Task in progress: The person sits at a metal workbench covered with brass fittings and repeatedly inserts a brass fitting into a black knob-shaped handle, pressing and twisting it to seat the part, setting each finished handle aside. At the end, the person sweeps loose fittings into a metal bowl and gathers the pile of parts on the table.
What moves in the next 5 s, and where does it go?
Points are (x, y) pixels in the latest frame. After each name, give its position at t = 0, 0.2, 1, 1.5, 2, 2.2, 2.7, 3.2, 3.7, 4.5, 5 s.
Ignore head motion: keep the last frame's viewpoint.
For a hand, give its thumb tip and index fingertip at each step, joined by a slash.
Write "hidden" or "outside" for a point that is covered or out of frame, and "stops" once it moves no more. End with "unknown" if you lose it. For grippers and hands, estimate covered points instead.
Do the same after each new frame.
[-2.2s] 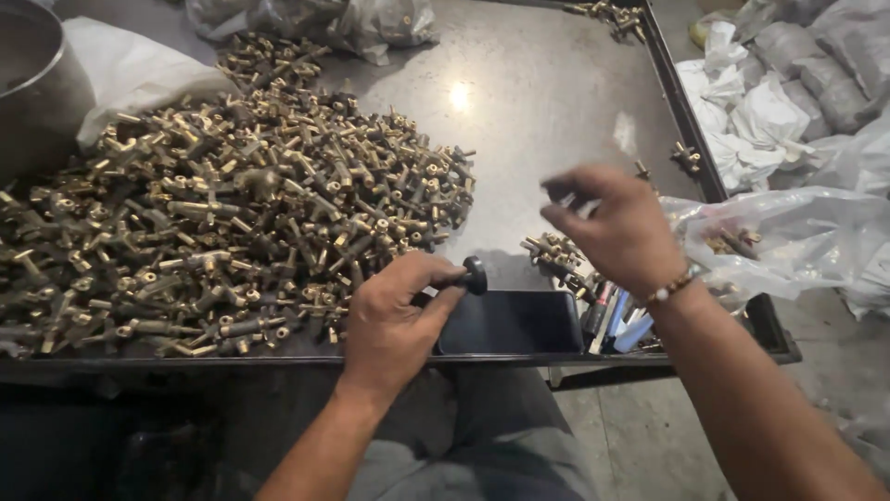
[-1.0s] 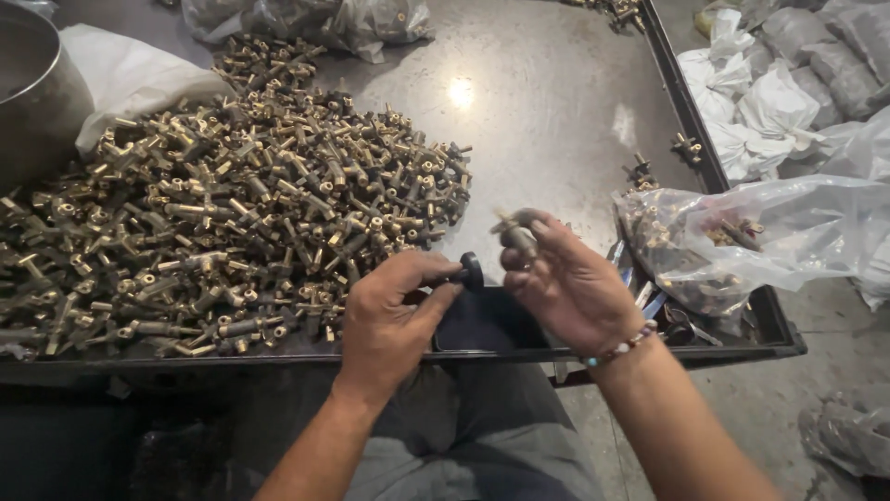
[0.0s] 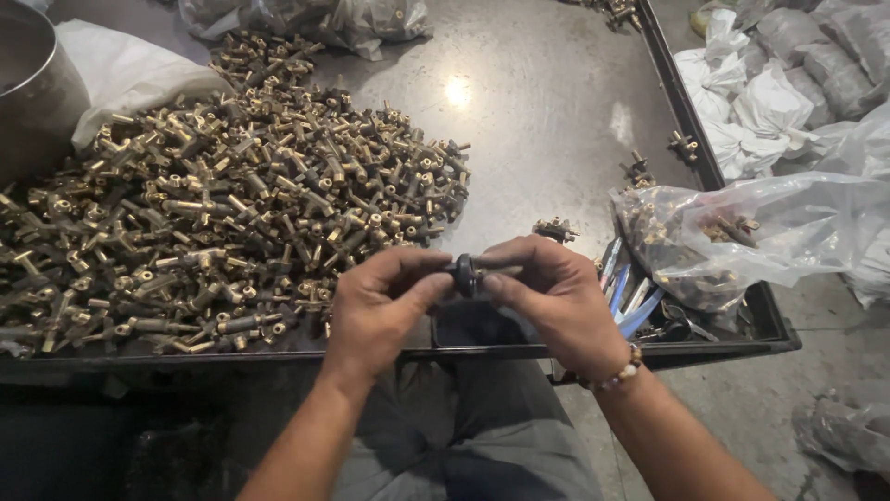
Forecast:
black knob-shaped handle: (463, 276) (461, 277) (449, 258) (463, 270) (467, 273) (462, 269) (461, 273) (465, 283) (465, 287) (478, 289) (459, 264)
brass valve fitting: hidden hidden hidden (560, 241) (531, 233) (495, 256) (501, 268) (493, 282) (491, 284) (504, 290) (434, 174)
left hand: (444, 280)/(445, 260) (440, 277)/(448, 266) (440, 275)/(431, 256) (448, 285)/(445, 265) (447, 288)/(448, 268) (444, 286)/(446, 268) (447, 286)/(448, 268) (447, 288)/(447, 267) (449, 281)/(448, 269) (458, 303)/(463, 283) (443, 280)/(442, 262)
right hand: (492, 280)/(483, 265) (489, 287)/(481, 268) (465, 174)/(475, 84) (551, 239)/(558, 211) (542, 226)/(541, 220) (513, 249)/(501, 229) (514, 270)/(504, 258) (501, 292)/(497, 275) (496, 300)/(494, 285) (508, 292)/(502, 284) (481, 187)/(472, 151)

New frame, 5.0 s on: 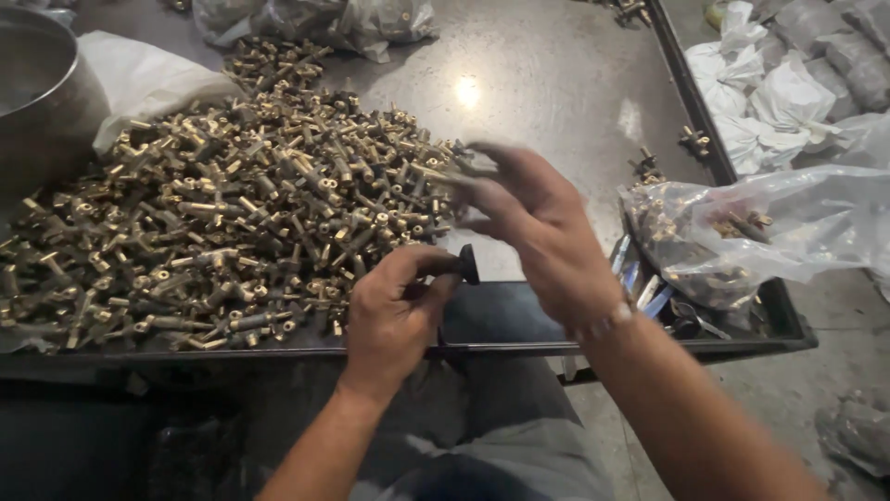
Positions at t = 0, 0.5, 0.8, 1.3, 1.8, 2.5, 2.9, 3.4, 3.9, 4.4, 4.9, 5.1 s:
black knob-shaped handle: (466, 264) (466, 274) (470, 277) (467, 270) (476, 291) (482, 290) (464, 268) (470, 277) (480, 279) (468, 270) (477, 276) (472, 280)
brass valve fitting: hidden (546, 262) (559, 247) (505, 269) (500, 291) (508, 288) hidden hidden hidden hidden hidden hidden
brass valve fitting: hidden hidden hidden hidden hidden hidden hidden (589, 277) (569, 239) (507, 265) (504, 276) (499, 279)
left hand: (450, 280)/(450, 262) (452, 283)/(449, 269) (456, 288)/(454, 272) (451, 283)/(450, 268) (457, 301)/(458, 279) (466, 303)/(467, 288) (452, 283)/(449, 264) (454, 291)/(451, 272) (463, 293)/(461, 274) (451, 288)/(451, 266) stops
right hand: (488, 189)/(479, 154) (555, 256)/(556, 231) (551, 254)/(560, 241) (519, 268)/(509, 259) (505, 302)/(500, 286) (515, 285)/(505, 284) (464, 190)/(475, 120) (591, 281)/(581, 252) (573, 249)/(581, 224) (534, 264)/(512, 254) (520, 274)/(502, 273) (512, 289)/(497, 275)

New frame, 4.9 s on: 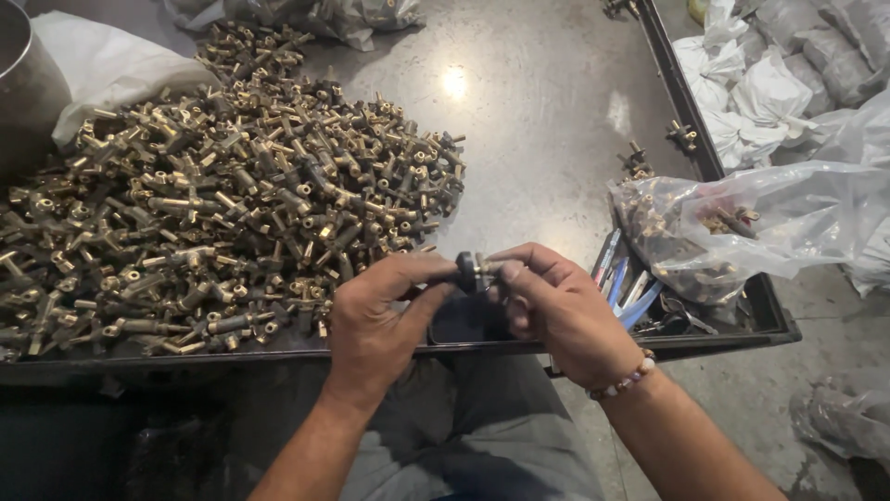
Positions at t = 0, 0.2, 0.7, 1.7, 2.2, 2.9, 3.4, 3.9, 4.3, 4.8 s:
black knob-shaped handle: (464, 273) (461, 276) (468, 283) (461, 274) (495, 267) (459, 264) (468, 277) stops
brass valve fitting: (681, 136) (681, 136) (681, 136) (681, 136) (681, 136) (673, 133) (671, 132) (676, 142) (617, 154) (580, 196)
brass valve fitting: hidden hidden hidden hidden hidden hidden hidden hidden (593, 177) (532, 219)
brass valve fitting: (634, 159) (634, 159) (634, 159) (634, 159) (634, 159) (634, 159) (634, 159) (634, 159) (599, 146) (541, 187)
left hand: (447, 285)/(446, 264) (442, 286)/(442, 265) (449, 297)/(450, 270) (442, 291)/(442, 268) (480, 282)/(477, 264) (450, 278)/(447, 261) (455, 294)/(452, 272) stops
right hand: (511, 269)/(492, 268) (502, 286)/(486, 271) (502, 278)/(493, 292) unknown

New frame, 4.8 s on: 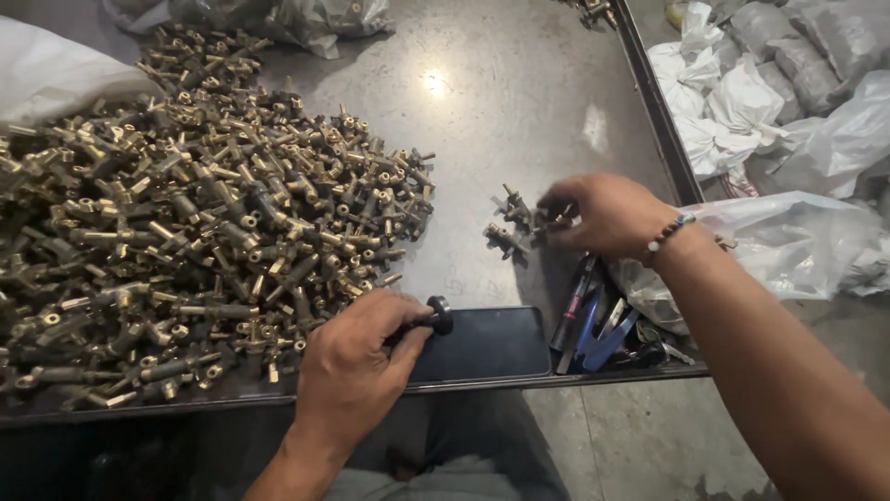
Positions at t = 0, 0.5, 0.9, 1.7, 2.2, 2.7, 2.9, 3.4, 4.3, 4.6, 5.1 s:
black knob-shaped handle: (437, 316) (436, 316) (426, 313) (452, 366) (446, 383) (357, 346) (359, 348) (398, 355) (422, 345) (424, 362) (432, 362)
brass valve fitting: (556, 220) (543, 238) (477, 307) (477, 353) (472, 373) (390, 239) hidden hidden hidden hidden hidden
brass valve fitting: (506, 242) (506, 242) (506, 242) (506, 242) (506, 242) (505, 241) (504, 240) (503, 239) (464, 340) (455, 364) (465, 358)
left hand: (424, 331)/(421, 313) (421, 333)/(417, 312) (409, 329)/(408, 309) (425, 378)/(433, 358) (419, 398)/(425, 374) (345, 364)/(331, 347) (341, 368)/(328, 354) (378, 375)/(374, 356) (404, 363)/(402, 345) (397, 369)/(400, 345) (415, 384)/(415, 359)
right hand: (555, 241)/(544, 207) (538, 255)/(532, 225) (485, 320)/(473, 303) (481, 361)/(463, 352) (480, 376)/(472, 380) (389, 232)/(376, 243) (313, 206)/(328, 106) (502, 234)/(510, 220) (481, 344)/(474, 329) (465, 381)/(466, 354) (460, 370)/(471, 360)

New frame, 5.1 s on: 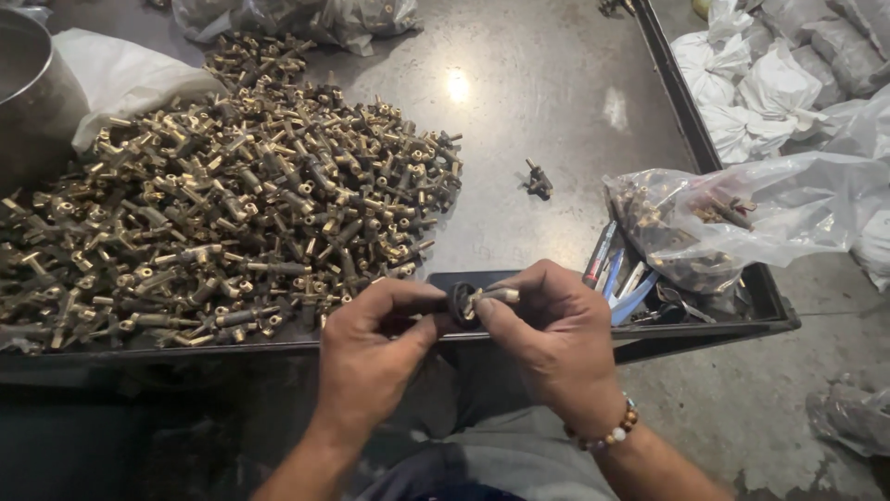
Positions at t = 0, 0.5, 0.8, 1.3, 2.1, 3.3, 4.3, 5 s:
black knob-shaped handle: (460, 305) (437, 281) (423, 279) (435, 290) (449, 294) (456, 334) (444, 373) (417, 281)
brass valve fitting: (489, 299) (506, 248) hidden hidden hidden hidden hidden hidden
brass valve fitting: (537, 181) (537, 181) (542, 181) (547, 181) (492, 301) (482, 337) (468, 369) (450, 276)
left hand: (445, 323)/(445, 302) (425, 305)/(416, 285) (412, 292)/(404, 280) (419, 306)/(415, 291) (430, 312)/(428, 292) (425, 352)/(435, 329) (417, 375)/(435, 366) (394, 299)/(403, 287)
right hand: (485, 308)/(495, 301) (510, 242)/(514, 244) (473, 132)/(491, 86) (537, 186)/(554, 176) (506, 312)/(497, 293) (492, 338)/(479, 333) (485, 385)/(473, 364) (456, 283)/(446, 271)

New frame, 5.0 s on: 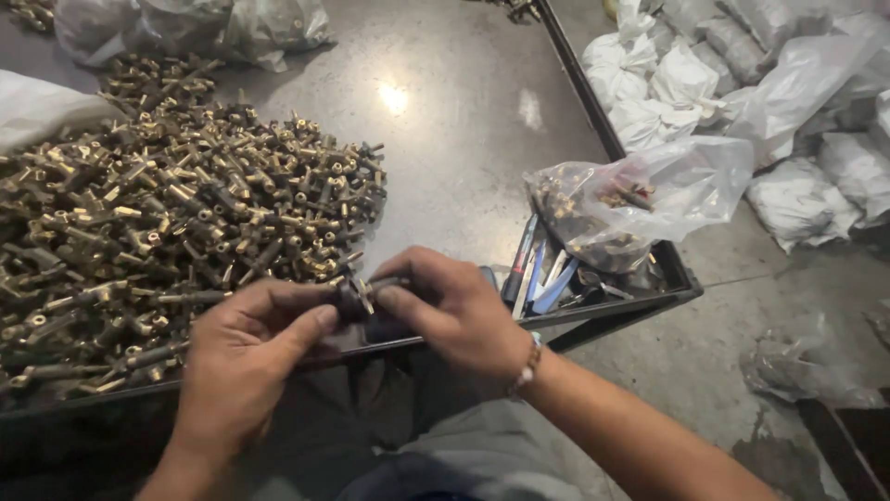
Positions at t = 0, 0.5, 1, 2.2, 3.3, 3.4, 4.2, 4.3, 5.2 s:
black knob-shaped handle: (349, 299) (340, 312) (350, 341) (391, 339) (388, 342) (396, 331) (398, 359) (409, 346) (408, 353)
brass valve fitting: (375, 291) (364, 310) (377, 340) (419, 333) (412, 338) (425, 326) (419, 358) (437, 342) (436, 347)
left hand: (326, 320)/(335, 307) (312, 320)/(324, 308) (324, 344)/(337, 333) (360, 364)/(368, 344) (363, 348)/(375, 337) (368, 354)/(378, 334) (370, 361)/(382, 358) (382, 362)/(393, 352) (375, 381)/(388, 357)
right hand: (386, 296)/(376, 285) (373, 319)/(369, 298) (394, 345)/(384, 323) (425, 341)/(414, 327) (427, 349)/(421, 329) (433, 340)/(426, 322) (434, 369)/(429, 345) (442, 352)/(435, 337) (438, 358)/(430, 347)

